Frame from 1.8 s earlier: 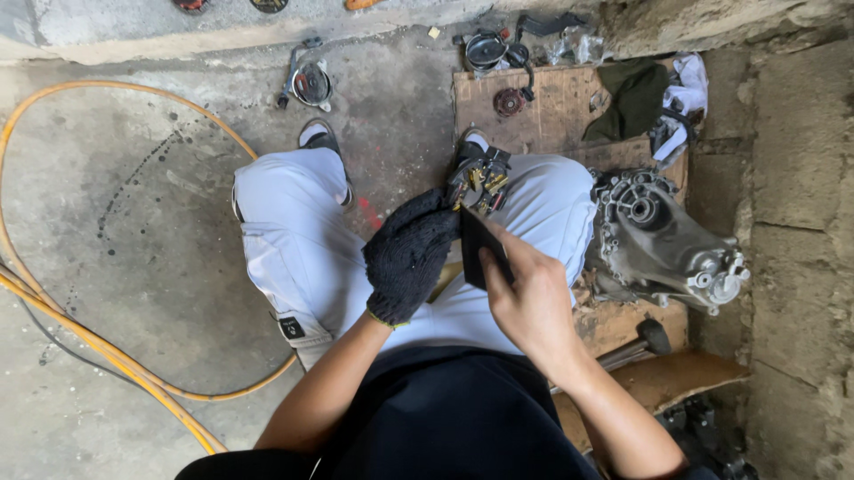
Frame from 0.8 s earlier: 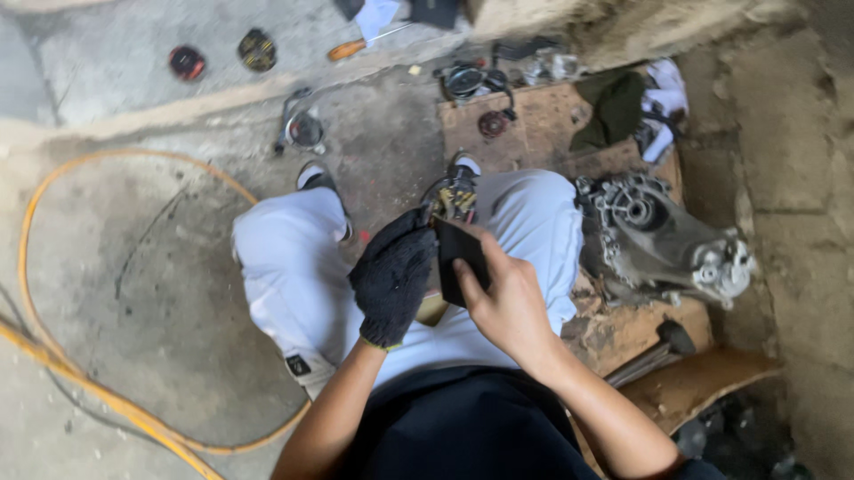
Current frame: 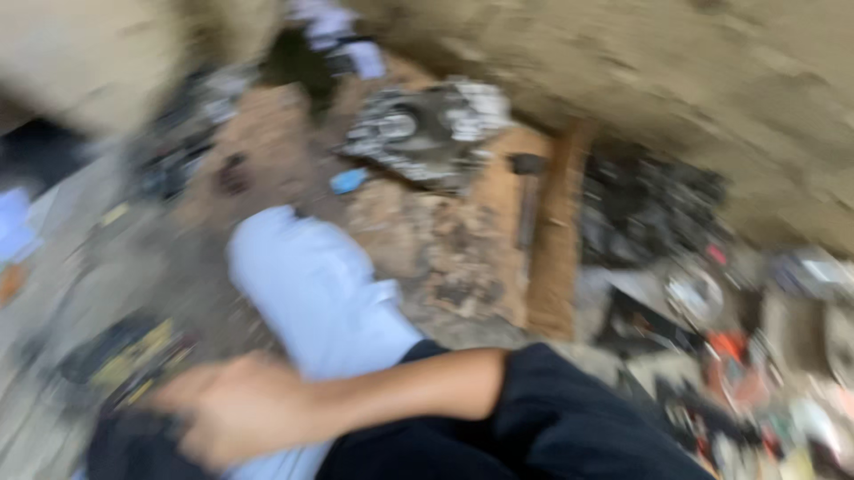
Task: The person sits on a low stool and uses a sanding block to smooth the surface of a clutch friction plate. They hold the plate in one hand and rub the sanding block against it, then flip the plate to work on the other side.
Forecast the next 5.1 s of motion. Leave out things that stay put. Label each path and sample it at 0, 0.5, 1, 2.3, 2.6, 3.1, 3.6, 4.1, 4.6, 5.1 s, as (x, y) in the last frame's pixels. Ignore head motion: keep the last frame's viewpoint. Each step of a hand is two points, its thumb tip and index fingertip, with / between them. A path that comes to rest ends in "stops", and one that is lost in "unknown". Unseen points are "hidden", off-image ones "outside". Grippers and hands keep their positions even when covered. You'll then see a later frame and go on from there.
round black plate with brass parts: (127, 360) hidden hidden (71, 424) (78, 416) (119, 373) (142, 352) (135, 358) (114, 368) (140, 361)
black sanding pad: hidden hidden hidden (147, 428) (149, 429) (159, 410) (158, 399) (147, 401) stops

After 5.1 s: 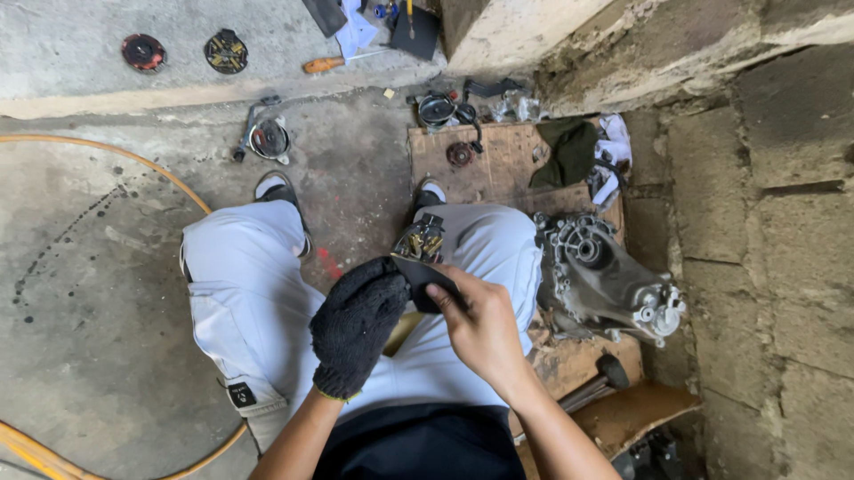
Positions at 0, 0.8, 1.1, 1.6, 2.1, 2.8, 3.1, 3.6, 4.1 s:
black sanding pad: (424, 283) (421, 291) (420, 298) (417, 301) (413, 298) (415, 303) (417, 297) stops
right hand: (431, 290)/(427, 271) (433, 301)/(430, 277) (430, 302)/(427, 276) (421, 303)/(419, 278) (419, 304)/(420, 277) (418, 307)/(418, 281) stops

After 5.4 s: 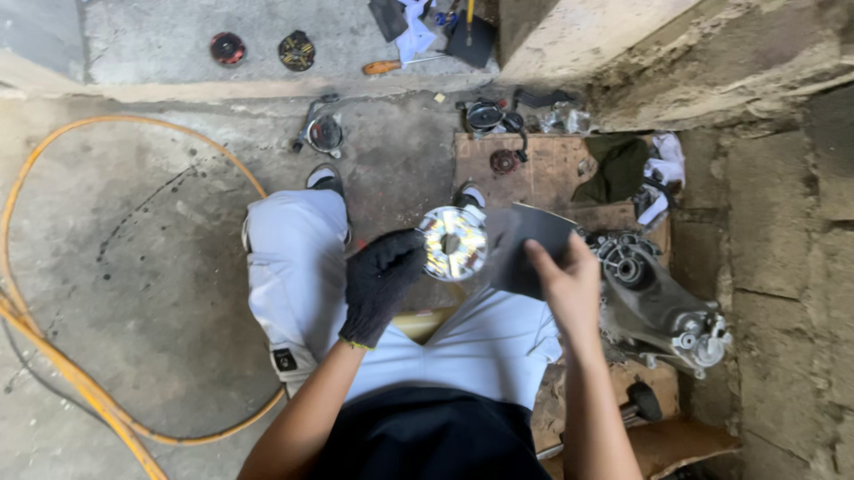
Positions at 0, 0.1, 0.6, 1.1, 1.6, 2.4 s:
round black plate with brass parts: (451, 243) (433, 227) (450, 210) (489, 255) (486, 239) (475, 279)
black sanding pad: (526, 251) (502, 248) (524, 228) (548, 225) (563, 247) (592, 289)
left hand: (419, 257)/(416, 239) (417, 245)/(414, 228) (419, 221)/(418, 202) (445, 249)/(451, 238) (448, 251)/(453, 238) (433, 289)/(437, 268)
right hand: (529, 244)/(533, 234) (509, 241)/(517, 230) (535, 222)/(547, 188) (563, 217)/(562, 206) (523, 225)/(526, 206) (596, 281)/(616, 238)

